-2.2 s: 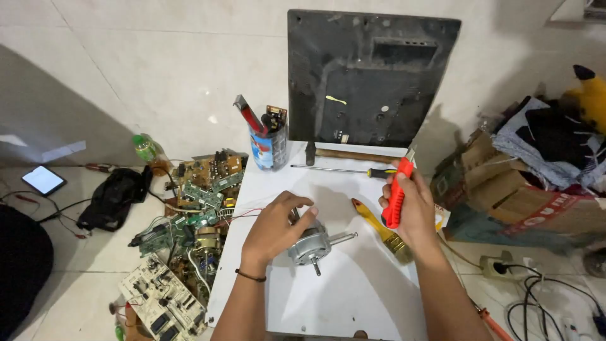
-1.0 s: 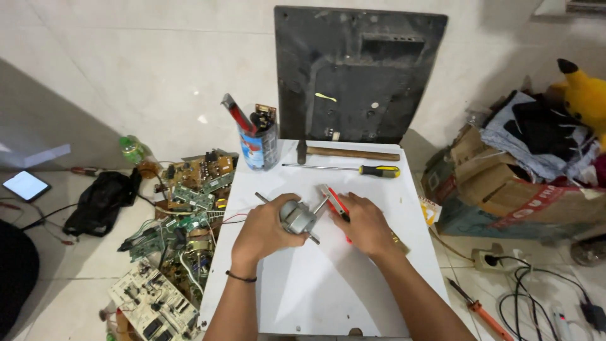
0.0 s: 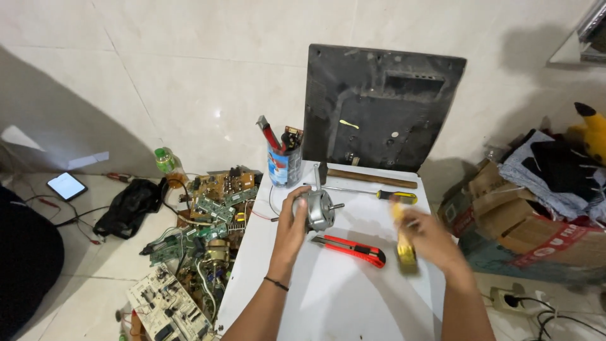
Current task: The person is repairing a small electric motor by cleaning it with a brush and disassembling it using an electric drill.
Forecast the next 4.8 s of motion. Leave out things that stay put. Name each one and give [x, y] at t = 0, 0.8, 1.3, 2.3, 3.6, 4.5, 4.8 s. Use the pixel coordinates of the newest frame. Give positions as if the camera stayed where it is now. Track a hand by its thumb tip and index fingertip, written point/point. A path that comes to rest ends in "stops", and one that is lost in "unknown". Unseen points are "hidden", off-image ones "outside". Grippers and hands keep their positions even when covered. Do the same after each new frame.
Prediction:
small silver electric motor: [317, 209] [323, 218] [319, 211] [320, 208] [311, 207] [331, 219] [357, 201]
red utility knife: [350, 249] [350, 249] [350, 249] [350, 249] [342, 233] [365, 194] [365, 194]
yellow-handled paintbrush: [403, 237] [385, 201] [387, 206] [379, 223] [373, 239] [375, 208] [397, 205]
left hand: [305, 200]/[311, 188] [303, 204]/[321, 196] [293, 202]/[312, 188] [311, 203]/[316, 189] [294, 202]/[304, 188] [321, 216]/[320, 194] [328, 209]/[309, 181]
right hand: [404, 229]/[400, 228] [387, 200]/[400, 195] [375, 206]/[383, 208] [372, 228]/[375, 216] [359, 243]/[357, 230] [337, 239]/[336, 209] [373, 215]/[371, 195]

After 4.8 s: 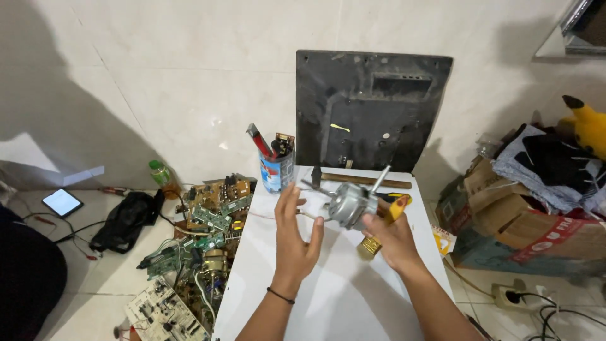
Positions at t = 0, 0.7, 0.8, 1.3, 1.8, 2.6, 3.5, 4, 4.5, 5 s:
small silver electric motor: [351, 206] [369, 186] [350, 193] [316, 229] [313, 234] stops
yellow-handled paintbrush: [384, 225] [397, 220] [391, 221] [356, 240] [389, 223] [376, 229] [384, 216] [391, 214] [384, 220] [387, 219]
left hand: [321, 218]/[299, 190] [309, 228]/[299, 209] [306, 232]/[316, 223] [290, 219]/[312, 210] [317, 223]/[315, 213] [314, 219]/[314, 211] [318, 227]/[321, 214] [303, 224]/[315, 212] [283, 220]/[314, 213] [285, 221]/[315, 218]
right hand: [367, 220]/[366, 199] [378, 207]/[381, 188] [354, 220]/[371, 188] [329, 261]/[330, 218] [414, 196]/[386, 195] [374, 206]/[361, 225] [394, 197]/[379, 200] [404, 193]/[384, 200] [394, 195]/[380, 210] [393, 193]/[378, 210]

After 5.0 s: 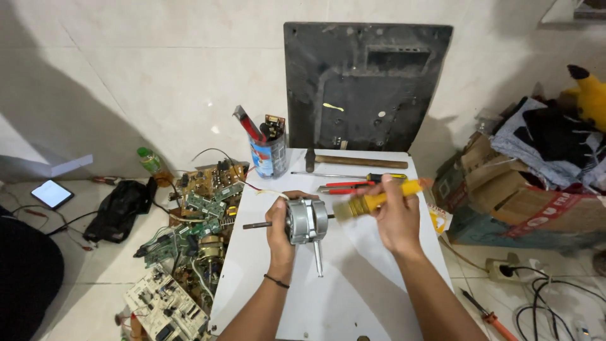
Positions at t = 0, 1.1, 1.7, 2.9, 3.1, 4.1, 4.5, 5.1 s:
small silver electric motor: [306, 220] [282, 213] [281, 210] [301, 221] [305, 222] [316, 224] [321, 226] [324, 225]
yellow-handled paintbrush: [381, 198] [324, 216] [333, 246] stops
long screwdriver with black and yellow handle: [352, 176] [352, 176] [353, 180] [324, 181] [339, 182] [340, 191] [335, 193] [329, 197]
left hand: [280, 203]/[310, 200] [249, 203]/[275, 192] [250, 200]/[277, 189] [272, 201]/[300, 196] [274, 199]/[304, 198] [285, 203]/[304, 217] [294, 205]/[311, 206] [288, 207]/[311, 208]
right hand: [388, 174]/[373, 191] [319, 220]/[324, 207] [388, 181]/[383, 176] [325, 218]/[321, 210] [328, 221]/[325, 213] [343, 224]/[342, 241] [346, 233]/[344, 239] [342, 237]/[340, 209]

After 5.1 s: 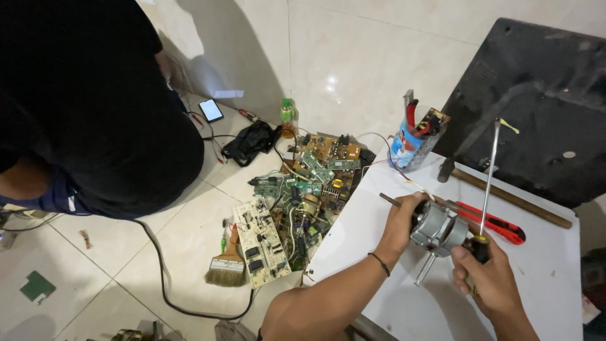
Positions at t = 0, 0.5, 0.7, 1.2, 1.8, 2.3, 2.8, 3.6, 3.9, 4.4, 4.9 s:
small silver electric motor: [439, 228] [462, 230] [452, 228] [464, 227] [455, 218] [425, 194] [420, 194] [414, 193] stops
long screwdriver with black and yellow handle: [487, 201] [543, 206] [520, 202] [538, 201] [510, 197] [548, 205] [532, 206] [542, 193] [498, 184] [481, 177] [504, 188]
left hand: [418, 194]/[438, 206] [460, 228]/[458, 211] [451, 219]/[450, 204] [459, 228]/[460, 204] [467, 236]/[451, 204] [449, 216]/[429, 168] [439, 219]/[427, 176] [393, 219]/[403, 179] [396, 229]/[394, 171] [402, 223]/[402, 170] [384, 204]/[400, 166]
right hand: [455, 248]/[460, 222] [467, 251]/[483, 227] [452, 247]/[475, 220] [472, 251]/[478, 237] [467, 247]/[477, 224] [510, 228]/[503, 226] [512, 226]/[501, 219] [510, 229]/[513, 214] [483, 224]/[490, 210] [482, 220]/[493, 206] [491, 229]/[503, 212]

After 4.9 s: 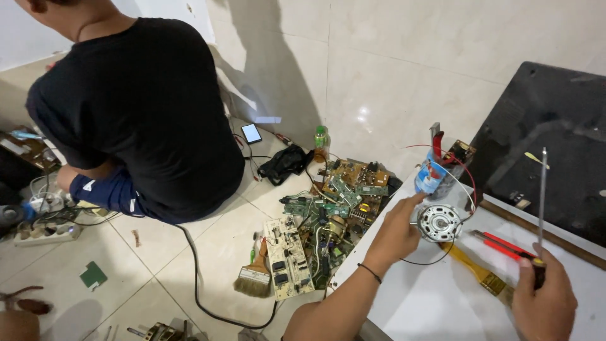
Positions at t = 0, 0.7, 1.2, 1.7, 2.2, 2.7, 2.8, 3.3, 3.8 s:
small silver electric motor: [438, 224] [439, 226] [434, 224] [410, 218] [390, 208] [394, 213] [397, 214] [407, 219] [410, 221]
long screwdriver with black and yellow handle: [541, 225] [508, 229] [544, 228] [494, 245] [462, 262] [464, 263] [466, 266] [472, 272] [478, 277]
left hand: [408, 231]/[425, 195] [448, 251]/[443, 199] [453, 249]/[436, 201] [395, 209]/[404, 199] [375, 193]/[385, 191] [383, 196]/[381, 197] [387, 195]/[392, 205] [406, 201]/[407, 202] [414, 203]/[414, 204]
right hand: [526, 268]/[540, 251] [508, 271]/[523, 258] [538, 265]/[530, 255] [501, 273]/[498, 269] [480, 287]/[477, 278] [497, 297]/[490, 306] [498, 300]/[496, 321] [509, 320]/[502, 319] [505, 311]/[498, 314]

